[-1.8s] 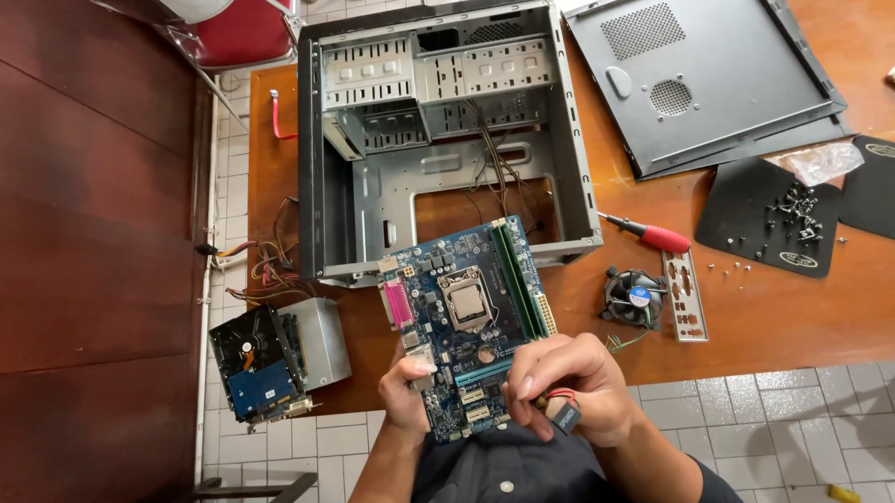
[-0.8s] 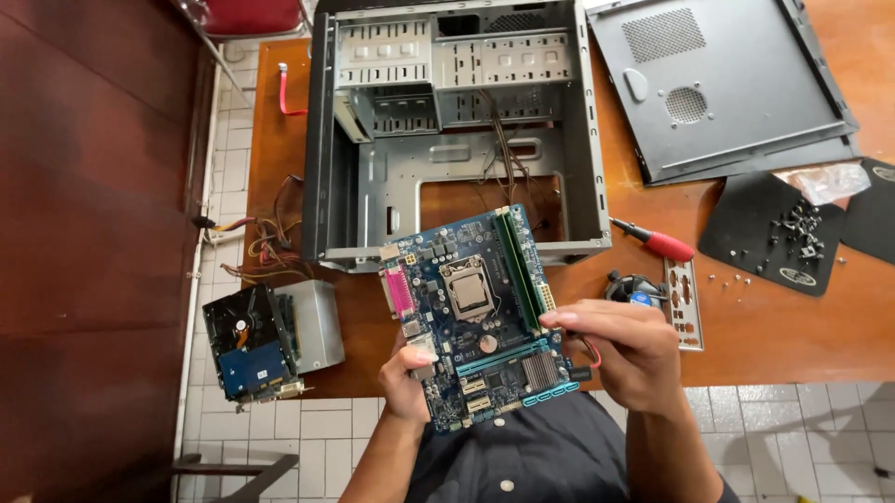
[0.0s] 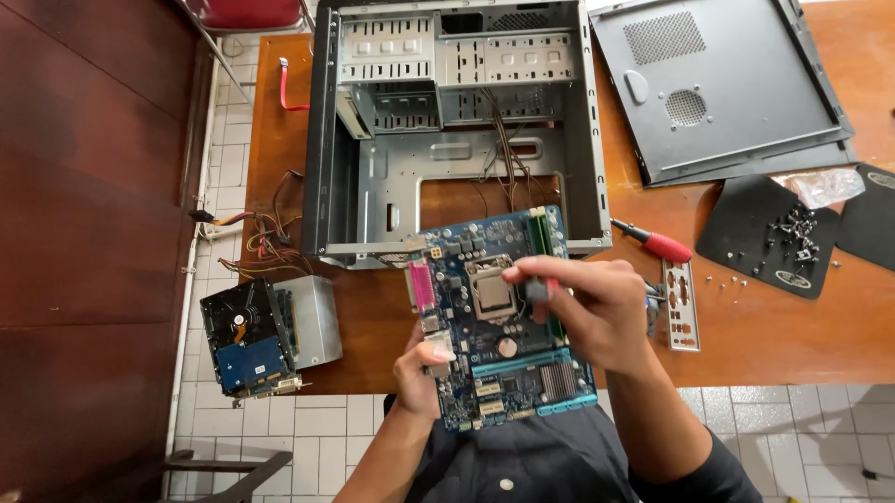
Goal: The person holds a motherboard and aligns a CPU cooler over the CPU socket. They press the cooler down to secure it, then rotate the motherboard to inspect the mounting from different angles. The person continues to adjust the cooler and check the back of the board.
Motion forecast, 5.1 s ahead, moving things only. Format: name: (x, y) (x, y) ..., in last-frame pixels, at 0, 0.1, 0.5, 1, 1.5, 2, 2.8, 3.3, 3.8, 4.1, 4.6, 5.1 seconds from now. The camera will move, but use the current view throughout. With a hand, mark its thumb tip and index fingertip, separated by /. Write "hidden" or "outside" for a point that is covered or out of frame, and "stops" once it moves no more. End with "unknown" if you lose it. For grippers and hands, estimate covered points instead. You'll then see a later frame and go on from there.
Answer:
blue motherboard: (501, 319) (493, 312) (457, 280) (447, 249) (447, 261) (450, 261) (450, 261) (451, 264) (468, 277) (480, 288) (439, 250) (441, 258)
small buzzer with red and black wires: (540, 288) (535, 264) (604, 345) (532, 373) (547, 388) (527, 373) (520, 359) (518, 354) (517, 350) (516, 348) (518, 349) (523, 330)
left hand: (441, 354)/(450, 305) (436, 349)/(448, 296) (397, 333)/(414, 311) (394, 306)/(427, 240) (388, 325)/(380, 348) (394, 334)/(410, 344) (396, 337)/(387, 295) (420, 357)/(398, 332) (454, 390)/(421, 310) (467, 395)/(429, 349) (382, 278)/(421, 240) (390, 279)/(403, 261)
right hand: (544, 281)/(519, 270) (534, 288)/(520, 269) (599, 362)/(594, 344) (544, 384)/(536, 379) (551, 395)/(549, 389) (529, 389)/(528, 385) (523, 377)/(525, 373) (522, 371)/(521, 365) (522, 365)/(521, 364) (519, 360)/(518, 363) (625, 325)/(598, 332) (550, 383)/(533, 331)

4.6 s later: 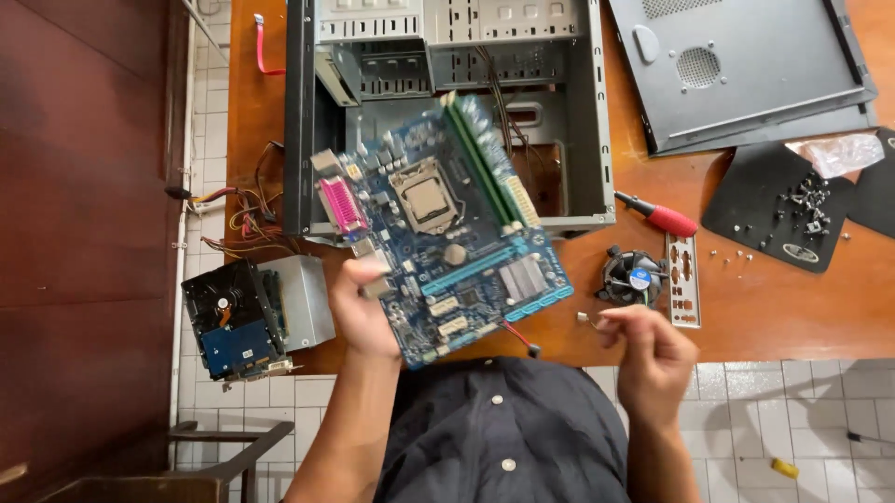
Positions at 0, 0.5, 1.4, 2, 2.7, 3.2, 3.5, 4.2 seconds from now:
blue motherboard: (438, 233) (445, 237) (472, 255) (450, 269) (459, 302) (480, 312) (490, 315) (535, 335)
small buzzer with red and black wires: (523, 340) (528, 315) (521, 336) (503, 350) (513, 383) (518, 393) (523, 396) (530, 421)
CPU cooler with fan and heatsink: (633, 279) (633, 279) (633, 279) (637, 283) (656, 287) (620, 313) (617, 306) (729, 333)
left hand: (376, 264)/(418, 222) (385, 263)/(399, 242) (394, 295)/(396, 253) (377, 310)/(371, 264) (407, 335)/(405, 285) (416, 338)/(415, 288) (422, 338)/(422, 285) (477, 357)/(482, 319)
right hand: (637, 311)/(607, 318) (557, 376)/(539, 319) (574, 341)/(539, 349) (591, 300)/(653, 254) (636, 308)/(660, 252) (689, 303)/(594, 272) (687, 295)/(589, 263) (807, 335)/(705, 277)

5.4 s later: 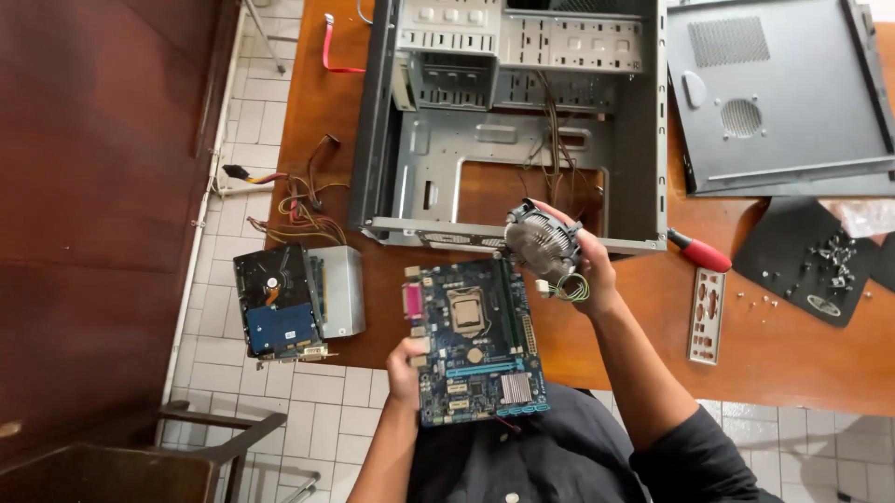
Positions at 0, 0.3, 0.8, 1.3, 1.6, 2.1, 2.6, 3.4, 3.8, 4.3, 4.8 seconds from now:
blue motherboard: (473, 340) (479, 329) (495, 321) (511, 320) (596, 310) stops
small buzzer with red and black wires: (510, 425) (513, 400) (519, 388) hidden hidden hidden hidden hidden hidden hidden hidden
CPU cooler with fan and heatsink: (543, 243) (551, 226) (605, 278) (608, 322) (608, 326) (606, 333) (603, 396) (594, 318) (587, 316) (615, 329) (613, 335)
open computer case: (515, 115) (516, 102) (535, 100) stops
red-handled screwdriver: (695, 250) (711, 208) (716, 202) stops
left hand: (424, 341)/(437, 338) (443, 324)/(455, 315) (456, 303)/(438, 284) (442, 301)/(422, 327) (472, 299)/(490, 271) (602, 400)/(544, 257) (515, 428)/(594, 290) (610, 356)/(565, 260) (601, 347)/(560, 258) (611, 376)/(562, 258) (608, 382)/(556, 258)
right hand: (580, 239)/(531, 202) (594, 210)/(543, 182) (662, 254)/(565, 229) (559, 386)/(614, 275) (555, 404)/(614, 283) (728, 370)/(682, 309) (708, 364)/(672, 344) (622, 327)/(632, 364) (611, 319)/(623, 360) (613, 403)/(596, 277) (583, 390)/(587, 287)

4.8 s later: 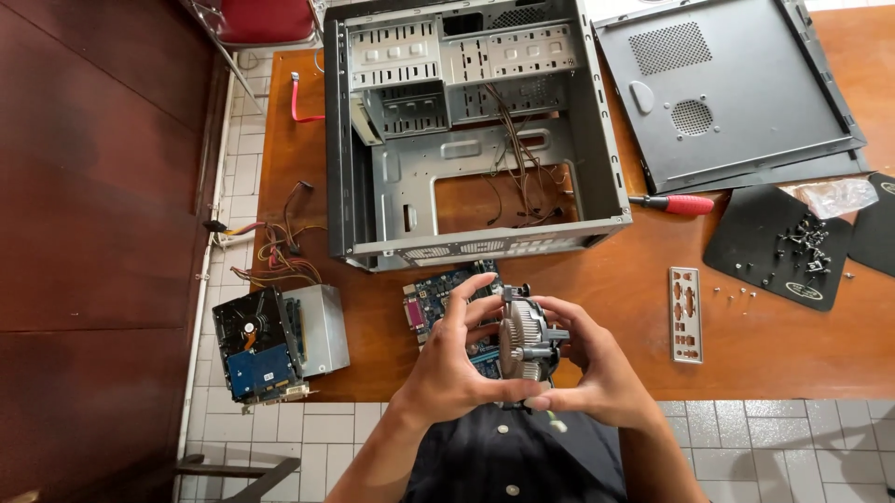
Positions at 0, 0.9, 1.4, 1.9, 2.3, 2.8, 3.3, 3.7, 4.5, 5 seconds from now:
CPU cooler with fan and heatsink: (527, 345) (564, 264) (513, 287) (555, 329) (565, 329) (567, 188) (568, 205) (543, 219) (498, 247) (530, 259)
left hand: (537, 391)/(494, 276) (499, 240)/(492, 184) (471, 262)/(467, 220) (538, 301)/(494, 222) (540, 439)/(495, 225) (563, 273)/(490, 135) (564, 293)/(478, 153) (529, 304)/(482, 158) (408, 279)/(468, 198) (500, 356)/(474, 180)
right hand: (529, 401)/(532, 300) (500, 344)/(533, 273) (655, 286)/(574, 239) (675, 281)/(590, 246) (696, 273)/(602, 243) (660, 135)/(635, 106) (628, 159)/(594, 149) (619, 163)/(586, 160) (601, 251)/(589, 230) (645, 247)/(622, 194)

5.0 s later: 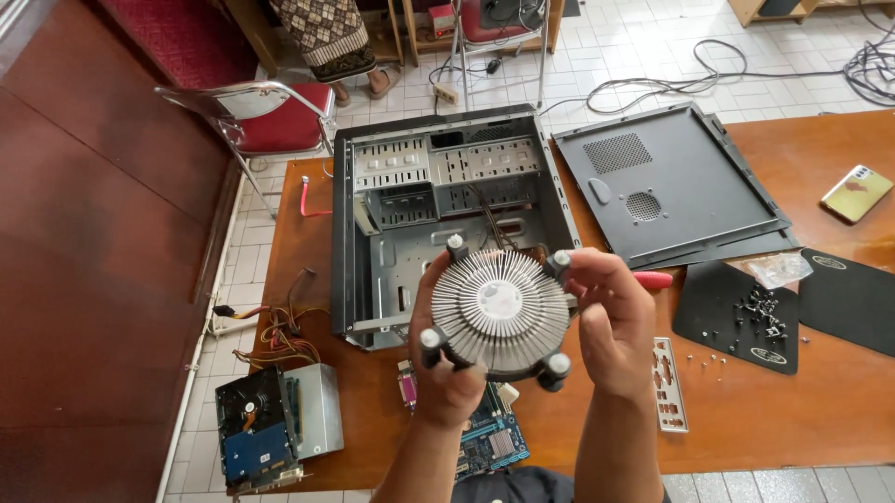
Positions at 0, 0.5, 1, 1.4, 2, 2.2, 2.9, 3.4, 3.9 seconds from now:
CPU cooler with fan and heatsink: (499, 310) (522, 310) (531, 278) (523, 270) (560, 288) (590, 306) (595, 309) (587, 352) (574, 353)
left hand: (475, 373)/(454, 254) (566, 395)/(430, 288) (616, 357)/(463, 247) (604, 339)/(450, 241) (561, 383)/(477, 259) (568, 431)/(468, 351) (533, 474)/(478, 346) (502, 360)/(501, 344) (486, 345)/(494, 332)
right hand: (588, 299)/(565, 261) (573, 364)/(535, 232) (568, 347)/(543, 227) (572, 336)/(555, 224) (601, 358)/(589, 236) (592, 390)/(642, 265) (600, 391)/(631, 263) (654, 411)/(590, 277) (631, 418)/(592, 281)

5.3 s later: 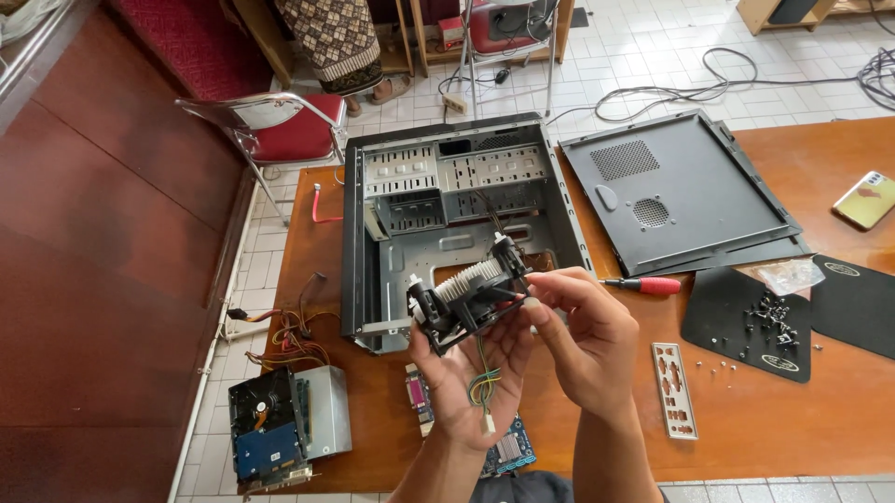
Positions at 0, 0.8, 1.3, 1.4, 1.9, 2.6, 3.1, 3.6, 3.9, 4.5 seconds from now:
CPU cooler with fan and heatsink: (471, 293) (496, 287) (496, 285) (498, 283) (506, 287) (512, 285) (514, 285) (517, 290) (516, 289) (476, 286)
left hand: (416, 324)/(506, 298) (441, 303)/(523, 313) (443, 300)/(513, 342) (443, 302)/(535, 306) (453, 297)/(541, 319) (459, 303)/(546, 327) (462, 303)/(544, 321) (460, 302)/(563, 337) (466, 302)/(555, 327) (504, 321)/(449, 293)
right hand: (532, 305)/(532, 282) (516, 295)/(538, 244) (517, 292)/(543, 246) (525, 296)/(547, 252) (559, 269)/(553, 285) (568, 260)/(570, 296) (567, 263)/(569, 291) (569, 261)/(572, 293) (570, 263)/(574, 294) (541, 295)/(535, 299)

